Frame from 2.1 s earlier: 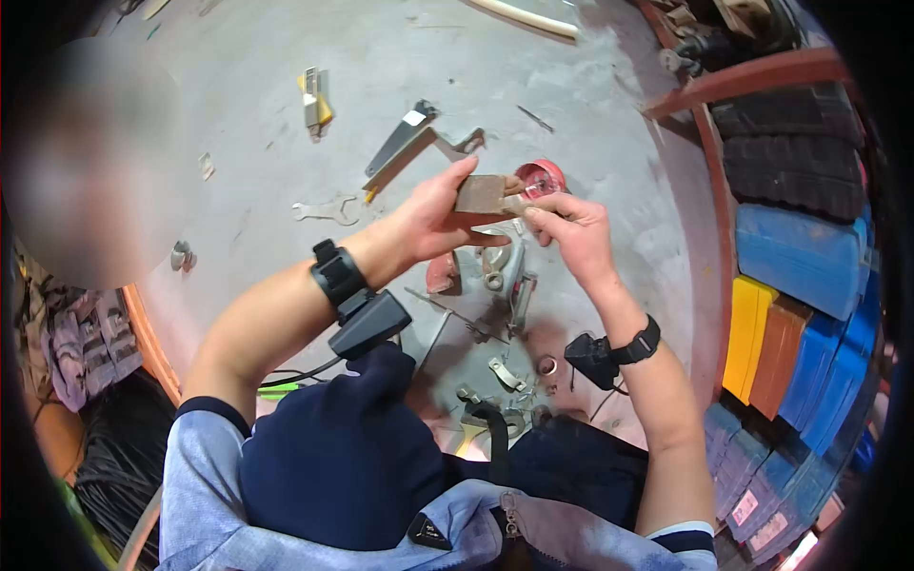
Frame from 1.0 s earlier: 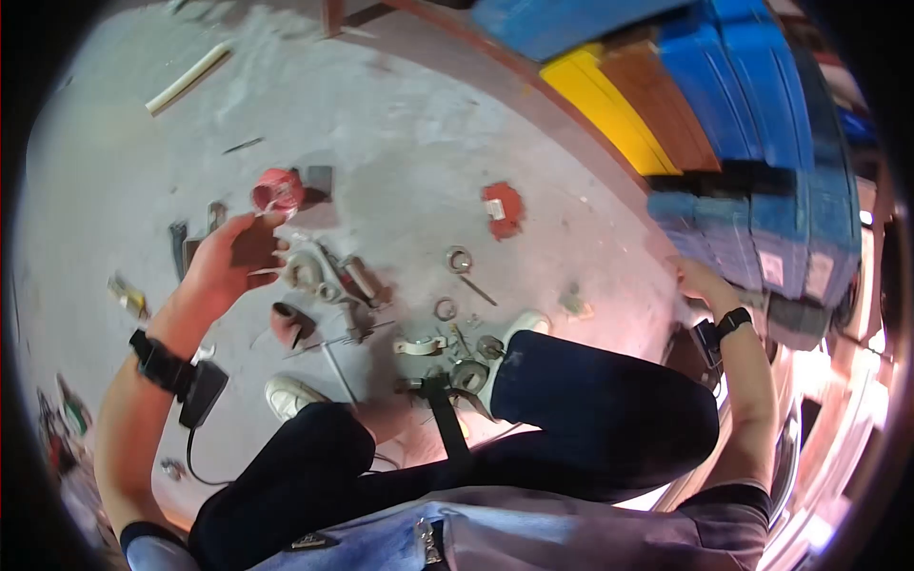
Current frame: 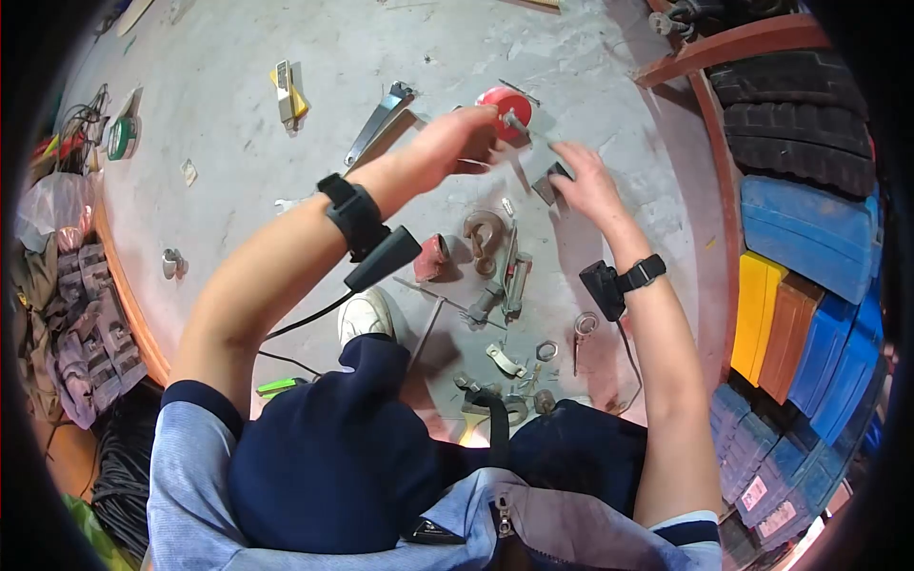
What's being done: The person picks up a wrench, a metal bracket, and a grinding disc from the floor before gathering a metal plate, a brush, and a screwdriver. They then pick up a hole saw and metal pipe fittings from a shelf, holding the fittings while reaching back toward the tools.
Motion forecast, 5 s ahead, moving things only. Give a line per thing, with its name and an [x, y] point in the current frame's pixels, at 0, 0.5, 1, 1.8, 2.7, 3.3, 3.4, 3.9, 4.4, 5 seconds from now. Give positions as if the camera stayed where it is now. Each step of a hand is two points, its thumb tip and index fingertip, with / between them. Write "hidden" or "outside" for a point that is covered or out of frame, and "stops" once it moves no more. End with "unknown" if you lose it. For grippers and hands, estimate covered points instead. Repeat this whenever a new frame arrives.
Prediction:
rusty brown metal plate: [477, 143] [434, 156] [452, 173] [454, 162] [445, 160] [441, 176] [446, 181] [474, 217] [518, 254] [574, 257]
gray square metal plate: [553, 183] [550, 192] [470, 183] [475, 157] [457, 164] [458, 184] [466, 190] [474, 207] [549, 264] [616, 277]
thin metal rod tool: [520, 285] [520, 285] [520, 285] [520, 285] [520, 285] [513, 292] [509, 293] [616, 268] [620, 283] [620, 232]
left hand: [495, 111]/[510, 130] [424, 124]/[466, 136] [462, 128]/[503, 161] [465, 126]/[496, 119] [457, 131]/[483, 137] [463, 152]/[483, 163] [468, 148]/[489, 164] [497, 162]/[505, 193] [556, 225]/[560, 251] [615, 192]/[614, 252]
right hand: [559, 172]/[559, 140] [566, 200]/[571, 193] [491, 190]/[487, 171] [484, 191]/[483, 201] [587, 248]/[584, 226] [534, 285]/[535, 281] [529, 282]/[529, 279] [642, 285]/[641, 277] [606, 314]/[616, 304] [587, 297]/[616, 245]

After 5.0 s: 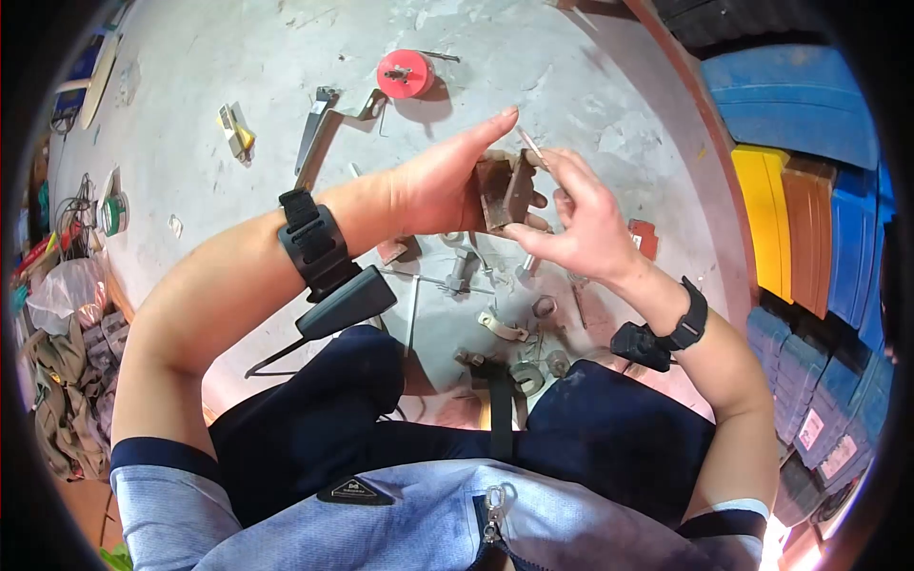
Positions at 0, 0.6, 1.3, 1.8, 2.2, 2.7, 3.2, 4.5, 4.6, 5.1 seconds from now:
rusty brown metal plate: [493, 190] [472, 207] [494, 180] [500, 170] [502, 185] [490, 168] [453, 176] [452, 182] [454, 184] [462, 169]
gray square metal plate: [520, 190] [499, 205] [532, 165] [536, 186] [537, 184] [475, 198] [434, 186] hidden hidden hidden
thin metal rod tool: [533, 146] [464, 178] [603, 195] [581, 194] [577, 196] hidden hidden [647, 95] [649, 114] [562, 138]
yellow-handled paint brush: hidden hidden hidden hidden hidden hidden [483, 374] [494, 194] [492, 194] [499, 124]
left hand: [510, 105]/[544, 171] [491, 90]/[552, 174] [534, 141]/[542, 176] [531, 198]/[538, 160] [534, 130]/[560, 170] [510, 185]/[525, 177] [473, 162]/[488, 163] [489, 217]/[492, 209] [489, 215]/[493, 212] [506, 131]/[508, 126]
right hand: [516, 229]/[533, 161] [512, 234]/[499, 160] [583, 222]/[591, 179] [556, 212]/[554, 210] [546, 211]/[548, 221] [541, 352]/[539, 342] [510, 372]/[505, 357] [605, 115]/[603, 116] [611, 124]/[612, 129] [538, 166]/[538, 168]

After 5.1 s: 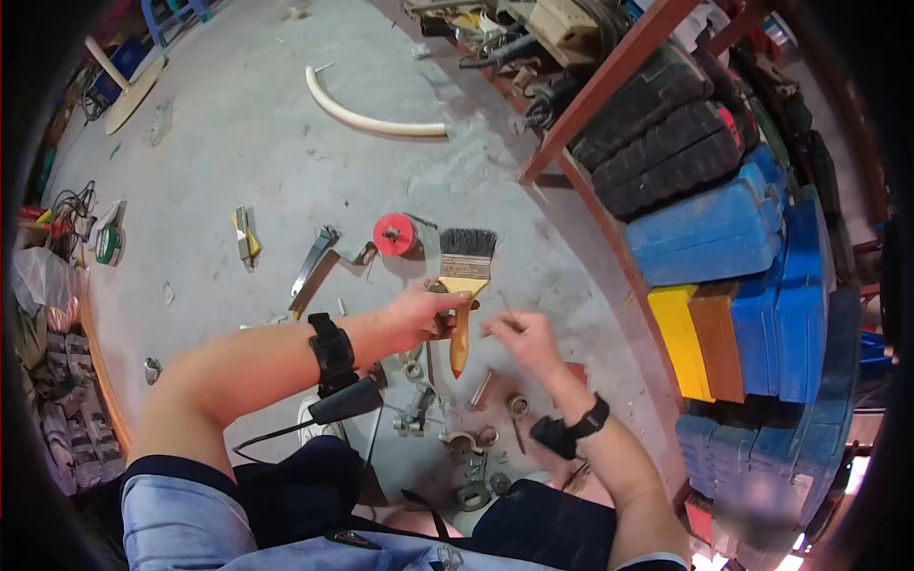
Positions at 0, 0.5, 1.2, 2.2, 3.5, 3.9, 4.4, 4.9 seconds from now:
rusty brown metal plate: [437, 323] [440, 280] [454, 290] [545, 229] [506, 239] [481, 233] [514, 300] [559, 320]
thin metal rod tool: [507, 310] [516, 275] hidden hidden [606, 197] [717, 327] [770, 427] hidden
yellow-handled paint brush: [463, 285] [490, 252] [784, 250] hidden [594, 138] [560, 134] [603, 269] [838, 275]
left hand: [470, 299]/[472, 294] [453, 230]/[461, 239] [476, 255]/[475, 264] [588, 190]/[600, 182] [528, 169]/[543, 188] [499, 163]/[516, 179] [558, 266]/[555, 279] [611, 293]/[620, 303]
right hand: [489, 325]/[489, 325] [518, 284]/[515, 299] [879, 369]/[886, 336] unknown

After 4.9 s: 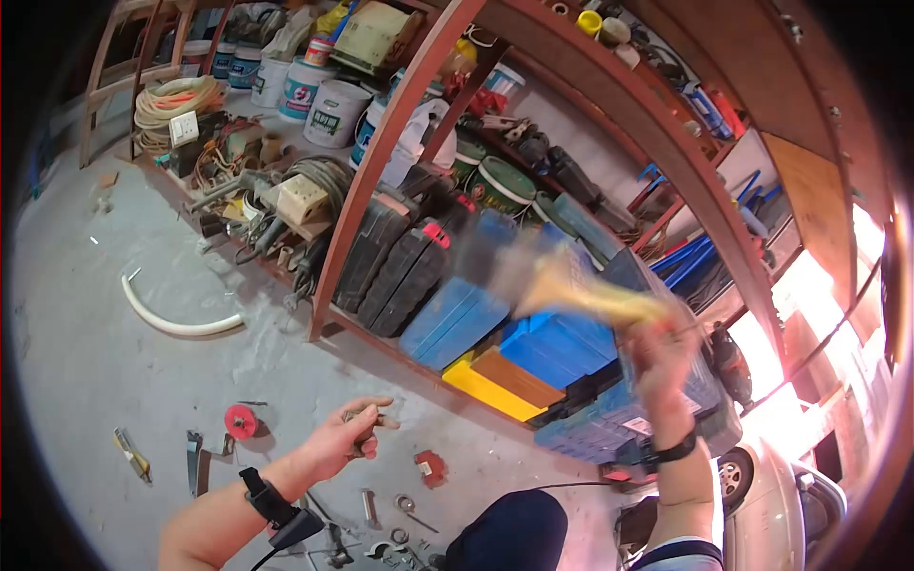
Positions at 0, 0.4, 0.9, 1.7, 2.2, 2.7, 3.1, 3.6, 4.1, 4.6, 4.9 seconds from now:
rusty brown metal plate: [360, 435] [355, 433] [314, 421] [249, 465] [241, 463] [268, 430] [272, 411] [249, 413] [232, 397] [174, 424] [185, 496]
thin metal rod tool: hidden hidden hidden [360, 499] [348, 439] [337, 353] [308, 281] [309, 283] [311, 284] [270, 398] [258, 419]
yellow-handled paint brush: [557, 285] [700, 100] hidden hidden hidden hidden hidden hidden hidden hidden hidden
large steel bolt: [370, 508] [370, 508] [370, 508] [370, 508] [366, 477] [312, 365] [297, 295] [309, 296] [307, 282] stops
left hand: [377, 408]/[390, 408] [363, 402]/[381, 409] [313, 389]/[329, 395] [254, 441]/[261, 448] [247, 436]/[250, 438] [273, 406]/[278, 408] [274, 387]/[281, 390] [249, 392]/[256, 393] [227, 375]/[234, 374] [173, 399]/[180, 395] [179, 473]/[183, 467]
right hand: [639, 320]/[641, 301] [725, 112]/[734, 107] [653, 228]/[654, 206] [380, 490]/[367, 491] [381, 480]/[382, 474] [329, 366]/[328, 383] [302, 289]/[302, 303] [311, 286]/[307, 287] [302, 287]/[301, 293] [270, 417]/[276, 417] [268, 435]/[263, 438]

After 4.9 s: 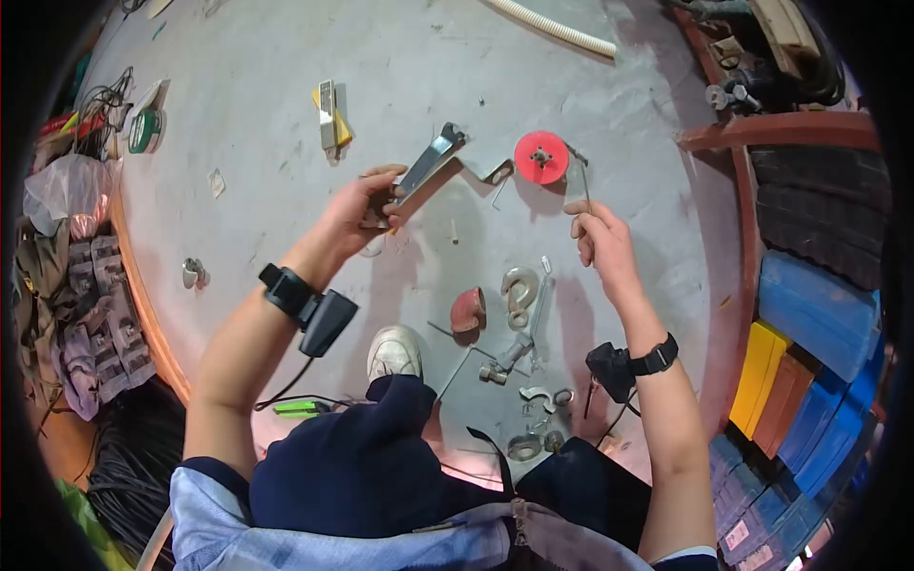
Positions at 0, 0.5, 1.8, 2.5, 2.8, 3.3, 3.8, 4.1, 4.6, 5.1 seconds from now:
rusty brown metal plate: [378, 208] hidden [445, 231] [542, 289] [532, 284] [541, 324] [564, 339] [578, 361] [620, 347] [649, 351]
gray square metal plate: hidden hidden [434, 251] [524, 298] [510, 298] hidden hidden hidden hidden hidden
thin metal rod tool: [586, 187] [557, 245] [595, 269] [546, 341] [595, 322] [660, 337] [670, 305] [680, 324] [646, 358] [693, 385]
long bent metal bracket: [456, 168] [456, 168] [472, 224] [566, 279] [555, 279] [572, 316] [587, 331] [623, 349] [650, 343] [662, 352]
dark tapered metal blade: [430, 160] [434, 152] [498, 174] [620, 254] [591, 250] [593, 288] [626, 304] [585, 384] [619, 366] [628, 330]
shiny tapered metal blade: [541, 300] [541, 300] [541, 300] [541, 300] [571, 316] [584, 385] [575, 347] [597, 350] [651, 316] [676, 316]
left hand: [394, 176]/[406, 169] [424, 172]/[406, 158] [480, 219]/[484, 217] [584, 280]/[580, 280] [562, 284]/[564, 284] [577, 325]/[570, 320] [612, 326]/[599, 339] [627, 365]/[612, 353] [663, 341]/[652, 339] [700, 341]/[689, 342]
right hand: [583, 217]/[570, 212] [551, 274]/[543, 272] [596, 296]/[581, 298] [546, 365]/[559, 356] [591, 346]/[589, 338] [636, 371]/[627, 370] [635, 337]/[637, 306] [660, 345]/[662, 322] [626, 382]/[617, 374] [666, 387]/[652, 385]

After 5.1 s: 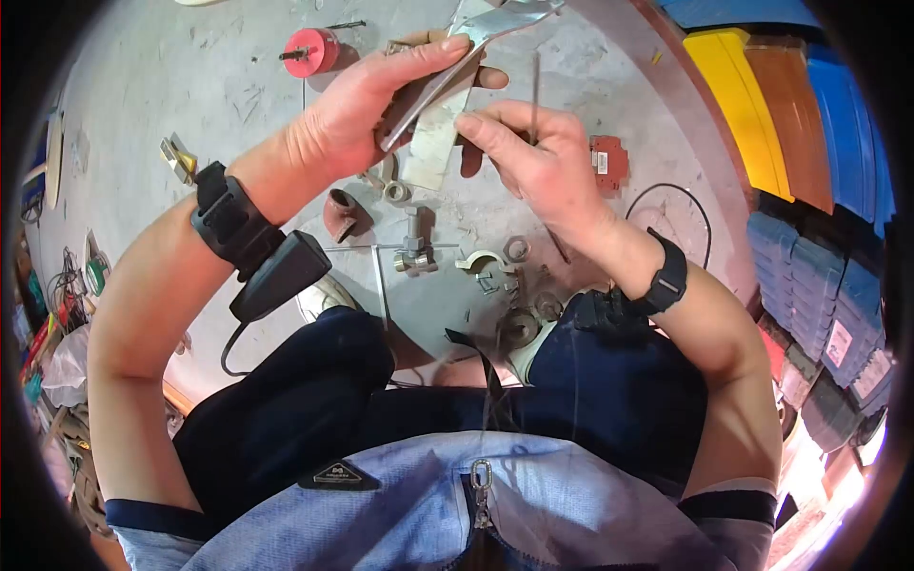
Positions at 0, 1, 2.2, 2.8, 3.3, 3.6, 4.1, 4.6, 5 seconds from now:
rusty brown metal plate: [404, 103] [134, 145] hidden hidden hidden hidden hidden hidden hidden
thin metal rod tool: [534, 97] [674, 128] hidden hidden hidden hidden hidden hidden hidden
long bent metal bracket: [448, 94] [169, 72] hidden hidden hidden hidden hidden hidden hidden
dark tapered metal blade: [356, 106] [197, 34] hidden hidden hidden hidden hidden hidden hidden
shiny tapered metal blade: [464, 51] [213, 101] hidden hidden hidden hidden hidden hidden hidden
left hand: [456, 33]/[487, 57] [154, 105]/[188, 101] unknown
right hand: [466, 125]/[458, 139] [693, 165]/[675, 153] unknown

